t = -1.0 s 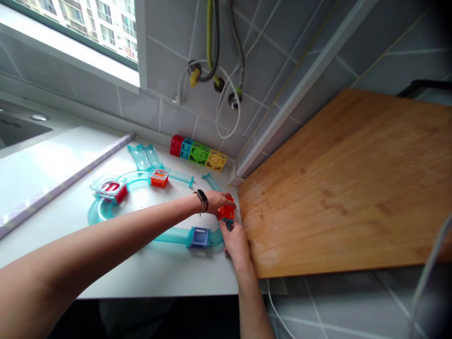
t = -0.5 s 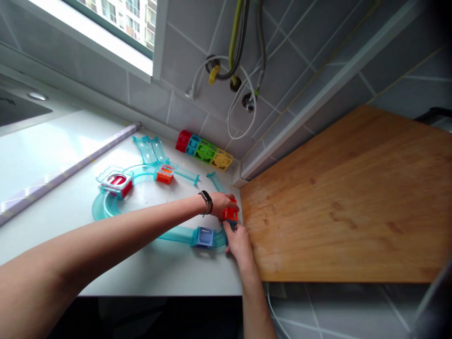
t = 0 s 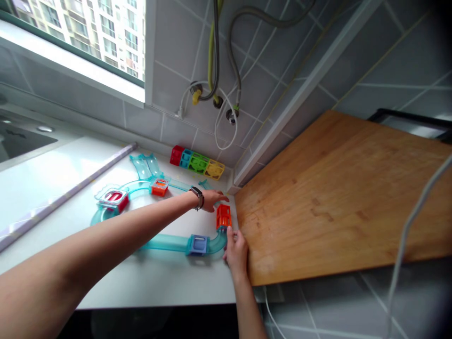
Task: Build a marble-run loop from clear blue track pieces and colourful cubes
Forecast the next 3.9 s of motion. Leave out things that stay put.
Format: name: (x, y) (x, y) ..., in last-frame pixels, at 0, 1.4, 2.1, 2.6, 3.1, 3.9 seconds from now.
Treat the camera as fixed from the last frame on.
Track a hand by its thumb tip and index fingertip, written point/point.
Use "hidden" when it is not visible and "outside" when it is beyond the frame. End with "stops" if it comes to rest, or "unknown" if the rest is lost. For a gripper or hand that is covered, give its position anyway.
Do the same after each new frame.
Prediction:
red cube stack: (177, 155) (177, 155) (181, 159) (180, 159) (179, 161) (178, 166)
yellow cube: (220, 168) (220, 168) (222, 177) (221, 176) hidden hidden
left hand: (212, 211)/(229, 202) (213, 177)/(220, 169) (208, 184)/(220, 170) (208, 183)/(220, 169) unknown

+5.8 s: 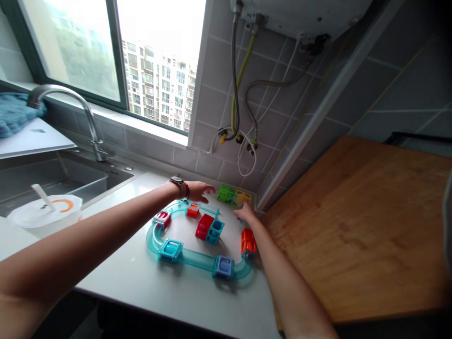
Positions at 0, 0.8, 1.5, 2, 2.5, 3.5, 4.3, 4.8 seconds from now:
clear blue straight track piece: (239, 216) (211, 208) (211, 205) (212, 207) (213, 206) (215, 212) stops
left hand: (206, 204)/(214, 194) (192, 216)/(203, 203) (194, 215)/(204, 206) (197, 216)/(205, 207) stops
right hand: (231, 210)/(233, 206) (214, 222)/(213, 217) (211, 222)/(209, 216) (211, 218)/(208, 213) (213, 202)/(212, 199) (237, 218)/(238, 215) (226, 227)/(222, 211) (221, 228)/(217, 215)

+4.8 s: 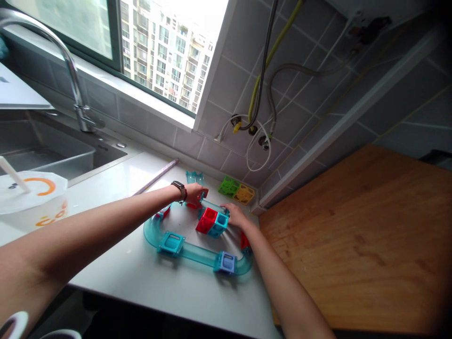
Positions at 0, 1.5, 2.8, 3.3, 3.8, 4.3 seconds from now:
left hand: (200, 208)/(205, 199) (196, 208)/(208, 199) (193, 204)/(203, 191) (193, 201)/(202, 189) (193, 195)/(210, 181) (244, 195)/(245, 190)
right hand: (222, 221)/(219, 208) (214, 212)/(208, 207) (264, 244)/(259, 239) (259, 245)/(254, 242) (258, 247)/(254, 242) (261, 189)/(258, 182)

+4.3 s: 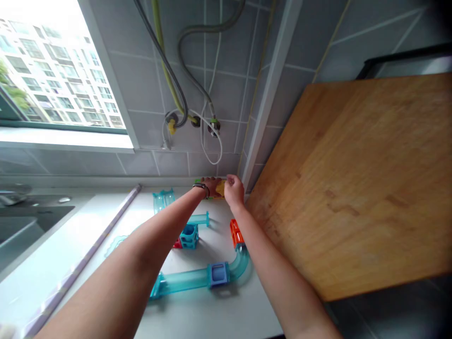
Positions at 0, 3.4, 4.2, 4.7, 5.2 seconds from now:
yellow cube: (224, 186) (234, 215) stops
right hand: (229, 180)/(225, 173) (221, 194)/(220, 181) (220, 195)/(219, 180) (184, 232)/(186, 217) (194, 244)/(192, 226)

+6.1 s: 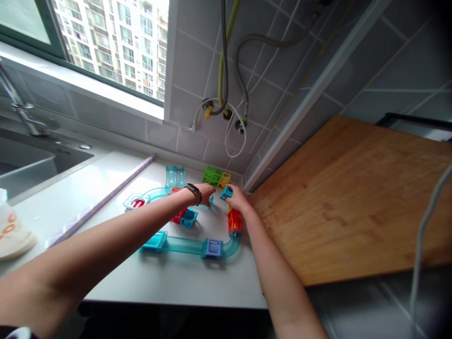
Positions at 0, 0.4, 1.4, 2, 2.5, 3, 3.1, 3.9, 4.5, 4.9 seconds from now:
blue cube: (227, 193) (215, 202) stops
blue cube: (189, 218) (189, 218) (189, 218) (192, 216) (232, 196) (228, 200) (228, 199) (228, 201) (224, 205) (227, 207)
left hand: (209, 207)/(215, 194) (208, 208)/(213, 198) (209, 196)/(216, 183) (175, 213)/(190, 204) (172, 215)/(188, 205) (172, 214)/(187, 206) (172, 215)/(188, 206) (211, 209)/(217, 194) (221, 205)/(221, 200) (215, 201)/(217, 185)
right hand: (226, 199)/(226, 185) (218, 210)/(216, 199) (220, 193)/(222, 180) (191, 225)/(190, 215) (229, 197)/(231, 191) (226, 202)/(227, 198) (226, 202)/(227, 198) (226, 203)/(226, 199) (222, 207)/(223, 202) (245, 224)/(243, 213)

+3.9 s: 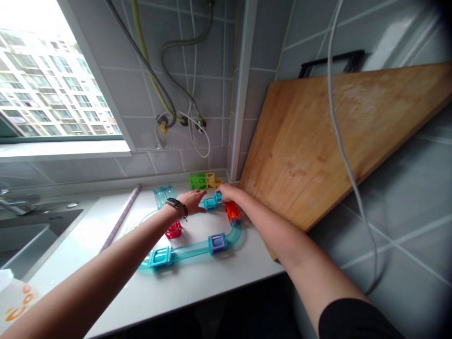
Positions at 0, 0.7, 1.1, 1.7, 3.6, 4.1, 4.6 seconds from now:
clear blue track loop with cubes: (191, 250) (191, 250) (191, 250) (191, 250) (181, 237) (186, 245) (185, 262)
orange double cube: (232, 212) (232, 212) (232, 212) (232, 212) (232, 203) (234, 204) (236, 223)
blue cube: (209, 203) (209, 203) (209, 203) (209, 203) (208, 195) (208, 191) (211, 208)
blue cube: (218, 198) (217, 203) (219, 203) (219, 203) (221, 191) (220, 190) (222, 207)
yellow cube: (228, 199) (228, 199) (228, 199) (228, 199) (235, 188) (231, 188) (232, 206)
clear blue straight track piece: (194, 207) (194, 207) (194, 207) (194, 207) (178, 200) (186, 194) (192, 211)
clear blue straight track piece: (194, 207) (194, 207) (194, 207) (194, 207) (178, 199) (186, 193) (192, 210)
clear blue square plate: (135, 233) (135, 233) (135, 233) (135, 233) hidden (126, 228) (124, 229)
left hand: (205, 211)/(206, 196) (215, 204)/(214, 200) (190, 204)/(191, 189) outside/(135, 335) unknown
right hand: (217, 201)/(217, 196) (216, 205)/(216, 200) (235, 211)/(232, 202) (240, 243)/(236, 243) (228, 204)/(232, 195) (229, 203)/(231, 200) (234, 217)/(233, 217)

